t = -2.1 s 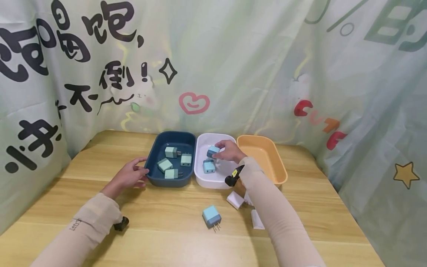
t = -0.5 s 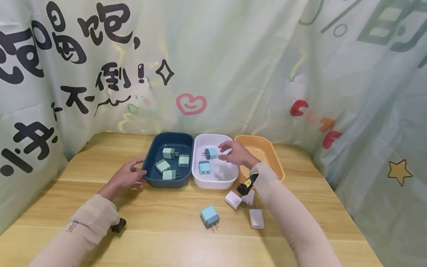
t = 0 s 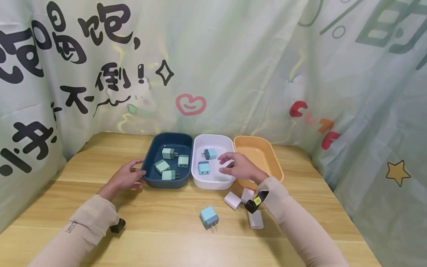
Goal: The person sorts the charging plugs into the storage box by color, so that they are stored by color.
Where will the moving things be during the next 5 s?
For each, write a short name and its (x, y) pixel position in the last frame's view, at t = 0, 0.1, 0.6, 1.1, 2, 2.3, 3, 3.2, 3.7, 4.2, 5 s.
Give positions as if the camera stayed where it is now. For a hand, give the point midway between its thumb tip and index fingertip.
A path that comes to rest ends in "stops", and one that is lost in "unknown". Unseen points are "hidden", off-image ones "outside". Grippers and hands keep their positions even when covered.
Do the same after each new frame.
blue charging plug: (209, 217) (209, 217) (209, 217) (209, 217) (209, 216) (210, 210) (213, 192) (213, 187) (215, 176) (216, 170) (218, 163)
right hand: (222, 167) (222, 170) (221, 192) (216, 209) (214, 218) (215, 213) (217, 195) (218, 189) (220, 178) (220, 171) (222, 164)

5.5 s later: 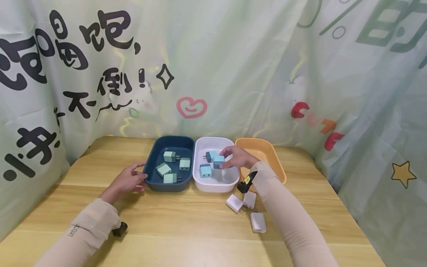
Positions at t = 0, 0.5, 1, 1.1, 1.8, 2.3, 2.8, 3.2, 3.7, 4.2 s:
right hand: (223, 162) (222, 162) (222, 162) (222, 162) (227, 160) (231, 164) (241, 175) (251, 194) (261, 211) (261, 225)

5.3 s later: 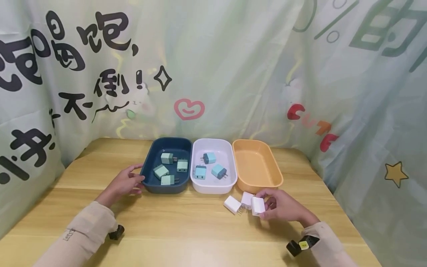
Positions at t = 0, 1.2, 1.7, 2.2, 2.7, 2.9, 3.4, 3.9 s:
white charging plug: (258, 206) (256, 178) (254, 171) (251, 165) (249, 160) (249, 160) (249, 160) (249, 173)
right hand: (262, 209) (260, 181) (258, 173) (255, 167) (253, 162) (253, 161) (253, 161) (255, 159)

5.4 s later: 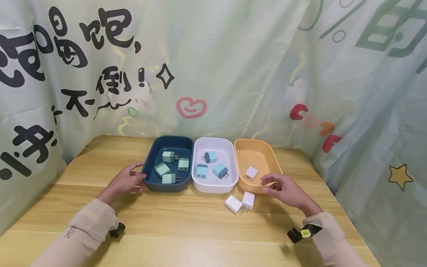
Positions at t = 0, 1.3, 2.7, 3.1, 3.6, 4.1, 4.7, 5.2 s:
white charging plug: (248, 200) (248, 200) (254, 198) (255, 192) (257, 182) (258, 176) (258, 172) (257, 168)
right hand: (266, 187) (254, 204) (261, 202) (263, 196) (265, 186) (266, 179) (265, 175) (264, 170)

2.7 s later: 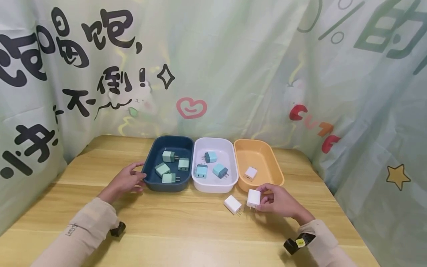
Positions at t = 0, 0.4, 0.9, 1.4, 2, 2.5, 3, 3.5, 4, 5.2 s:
white charging plug: (254, 198) (254, 192) (256, 182) (257, 176) (258, 172) (256, 168) (254, 164) (252, 159) (252, 158) (248, 159)
right hand: (261, 202) (262, 196) (264, 185) (265, 179) (265, 175) (264, 170) (261, 166) (260, 161) (258, 159) (257, 159)

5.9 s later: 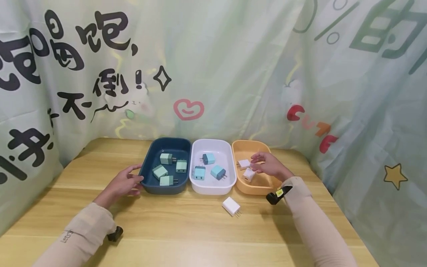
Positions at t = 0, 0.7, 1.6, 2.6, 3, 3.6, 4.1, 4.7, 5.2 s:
white charging plug: (231, 206) (231, 206) (231, 205) (231, 207) (236, 198) (254, 178) (256, 171) (256, 165) (258, 162)
right hand: (255, 163) (249, 186) (237, 207) (237, 211) (242, 201) (259, 180) (262, 173) (262, 168) (263, 164)

